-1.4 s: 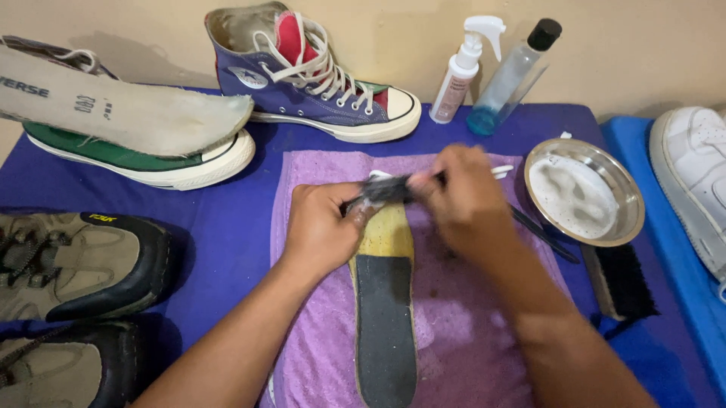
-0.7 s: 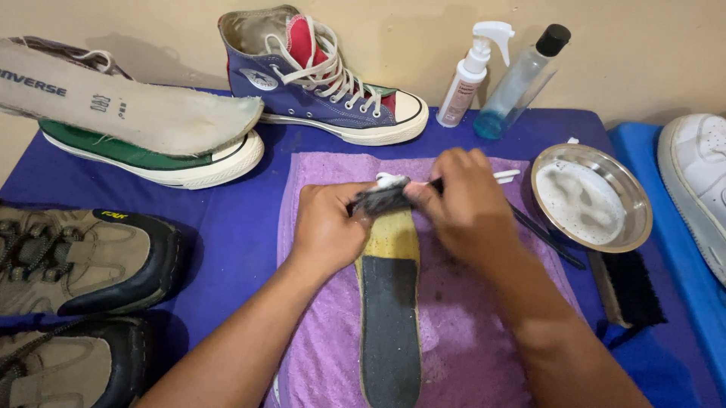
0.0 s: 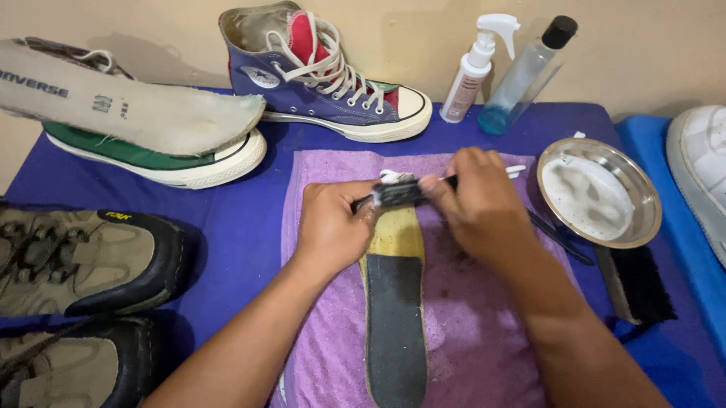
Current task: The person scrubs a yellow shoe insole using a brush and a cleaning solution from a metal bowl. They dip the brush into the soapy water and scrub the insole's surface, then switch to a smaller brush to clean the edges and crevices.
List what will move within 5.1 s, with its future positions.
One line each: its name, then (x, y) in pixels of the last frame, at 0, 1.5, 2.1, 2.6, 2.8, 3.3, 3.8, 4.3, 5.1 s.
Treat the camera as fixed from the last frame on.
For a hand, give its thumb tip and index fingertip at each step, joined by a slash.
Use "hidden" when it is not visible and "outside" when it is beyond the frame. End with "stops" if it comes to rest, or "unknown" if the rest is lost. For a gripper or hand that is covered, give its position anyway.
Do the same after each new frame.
black scrubbing brush: (427, 188) (467, 172) (427, 194) (467, 173) (428, 201) (453, 176) (460, 176) (427, 202) (434, 192)
right hand: (421, 182)/(451, 178) (457, 167)/(486, 160) (415, 189)/(447, 174) (456, 171)/(494, 165) (421, 197)/(458, 180) (442, 176)/(480, 162) (451, 168)/(486, 165) (416, 194)/(446, 182) (425, 183)/(456, 178)

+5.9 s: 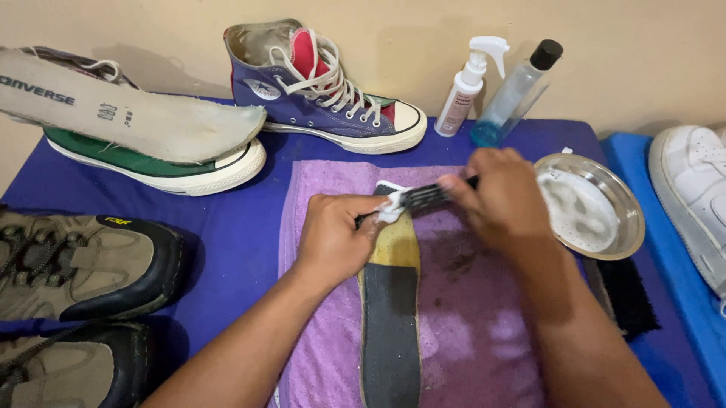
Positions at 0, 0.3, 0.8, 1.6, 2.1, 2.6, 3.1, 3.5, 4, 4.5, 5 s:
black scrubbing brush: (453, 189) (439, 201) (473, 190) (506, 189) (463, 237) (490, 312) (492, 324) stops
small black toothbrush with white bristles: (545, 250) (545, 250) (545, 250) (545, 250) (545, 250) (545, 250) (545, 250) (494, 216) (450, 214) (587, 188) (583, 200)
left hand: (378, 220)/(395, 203) (380, 222)/(399, 207) (377, 221)/(396, 207) (380, 213)/(386, 186) (379, 210)/(386, 177) (380, 211)/(382, 172) (376, 210)/(384, 178) (379, 216)/(392, 185) (397, 217)/(400, 195) stops
right hand: (442, 180)/(472, 181) (429, 191)/(459, 191) (464, 179)/(496, 184) (490, 196)/(513, 197) (461, 242)/(484, 257) (487, 313)/(510, 323) (499, 236)/(487, 240) (526, 214)/(527, 207) (455, 225)/(445, 198) (593, 201)/(588, 186) (578, 210)/(583, 201)

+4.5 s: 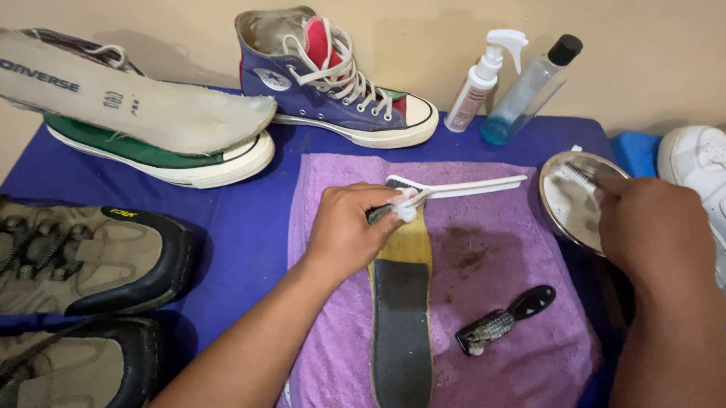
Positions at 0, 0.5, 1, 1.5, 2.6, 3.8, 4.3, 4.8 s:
small black toothbrush with white bristles: (599, 185) (598, 197) (615, 179) (465, 208) (492, 194) (456, 206) (493, 199) (466, 205)
right hand: (603, 197)/(597, 182) (587, 206)/(591, 197) (611, 188)/(617, 180) (447, 213)/(435, 198) (454, 198)/(465, 188) (429, 210)/(436, 202) (453, 200)/(460, 194) (428, 206)/(436, 203)

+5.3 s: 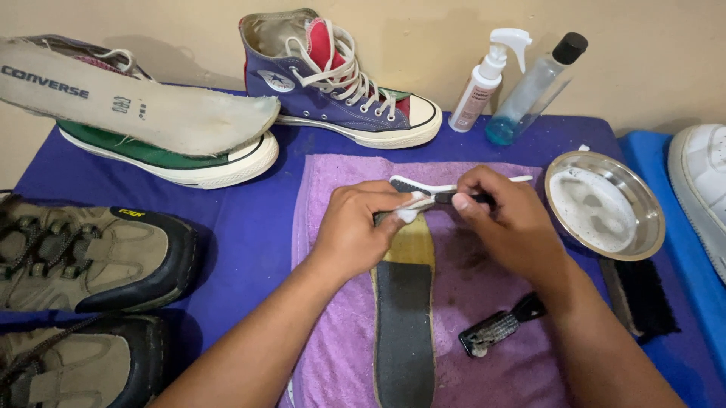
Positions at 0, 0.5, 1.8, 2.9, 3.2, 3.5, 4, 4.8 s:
small black toothbrush with white bristles: (479, 198) (463, 206) (449, 199) (458, 190) (444, 205) (446, 205) (452, 197) (453, 199)
left hand: (403, 216)/(421, 200) (403, 216)/(420, 200) (400, 216)/(419, 200) (373, 195)/(391, 171) (378, 195)/(394, 172) (384, 204)/(396, 172) (381, 195)/(398, 166) (387, 216)/(400, 172)
right hand: (456, 199)/(457, 200) (439, 201)/(442, 210) (446, 187)/(456, 215) (452, 190)/(446, 178) (437, 207)/(429, 191) (439, 208)/(429, 194) (447, 196)/(439, 185) (446, 196)/(439, 186)

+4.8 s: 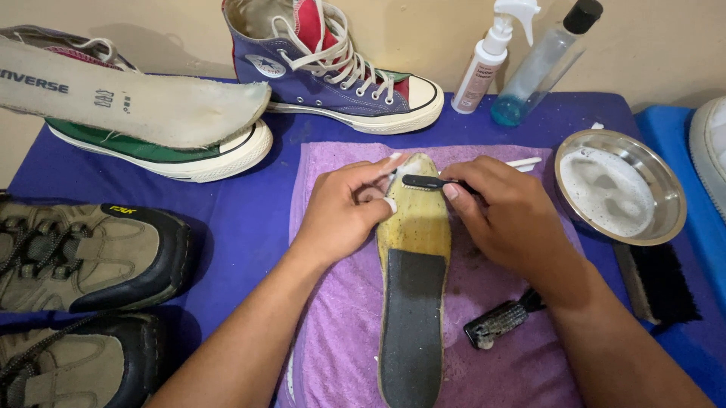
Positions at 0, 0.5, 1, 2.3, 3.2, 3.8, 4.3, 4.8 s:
small black toothbrush with white bristles: (455, 185) (453, 184) (443, 188) (442, 190) (441, 190) (449, 191) (455, 194) (533, 153)
left hand: (387, 205)/(400, 158) (393, 210)/(398, 151) (404, 209)/(382, 188) (403, 209)/(371, 211) (401, 211)/(370, 212) (410, 207)/(370, 213) (401, 211)/(370, 210) (401, 208)/(381, 193)
right hand: (448, 182)/(440, 172) (450, 181)/(435, 170) (421, 206)/(433, 181) (421, 207)/(431, 184) (422, 208)/(426, 180) (414, 208)/(427, 178) (426, 203)/(432, 195) (519, 151)/(522, 155)

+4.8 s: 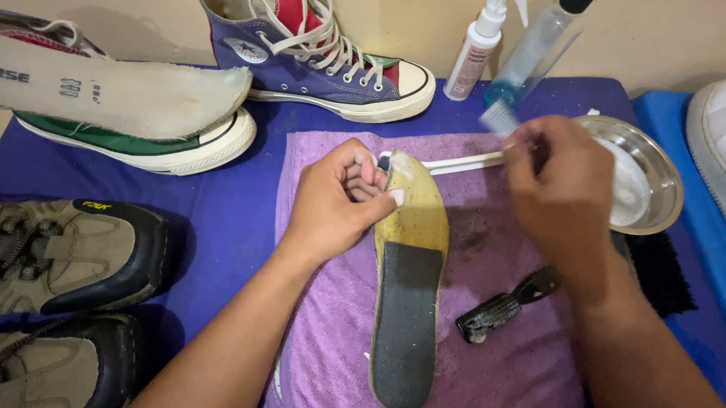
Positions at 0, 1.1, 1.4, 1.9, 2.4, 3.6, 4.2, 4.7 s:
small black toothbrush with white bristles: (528, 142) (532, 167) (513, 177) (495, 182) (463, 202) (486, 194) (453, 214) (473, 192)
left hand: (392, 200)/(370, 185) (393, 187)/(383, 171) (383, 198)/(384, 171) (392, 203)/(388, 168) (386, 199)/(393, 173) (393, 196)/(393, 176) (387, 206)/(397, 175) (406, 210)/(393, 170)
right hand: (513, 139)/(516, 143) (508, 169)/(523, 182) (515, 189)/(506, 165) (490, 191)/(475, 169) (448, 202)/(427, 183) (486, 201)/(478, 186) (404, 223)/(398, 192) (457, 186)/(436, 171)

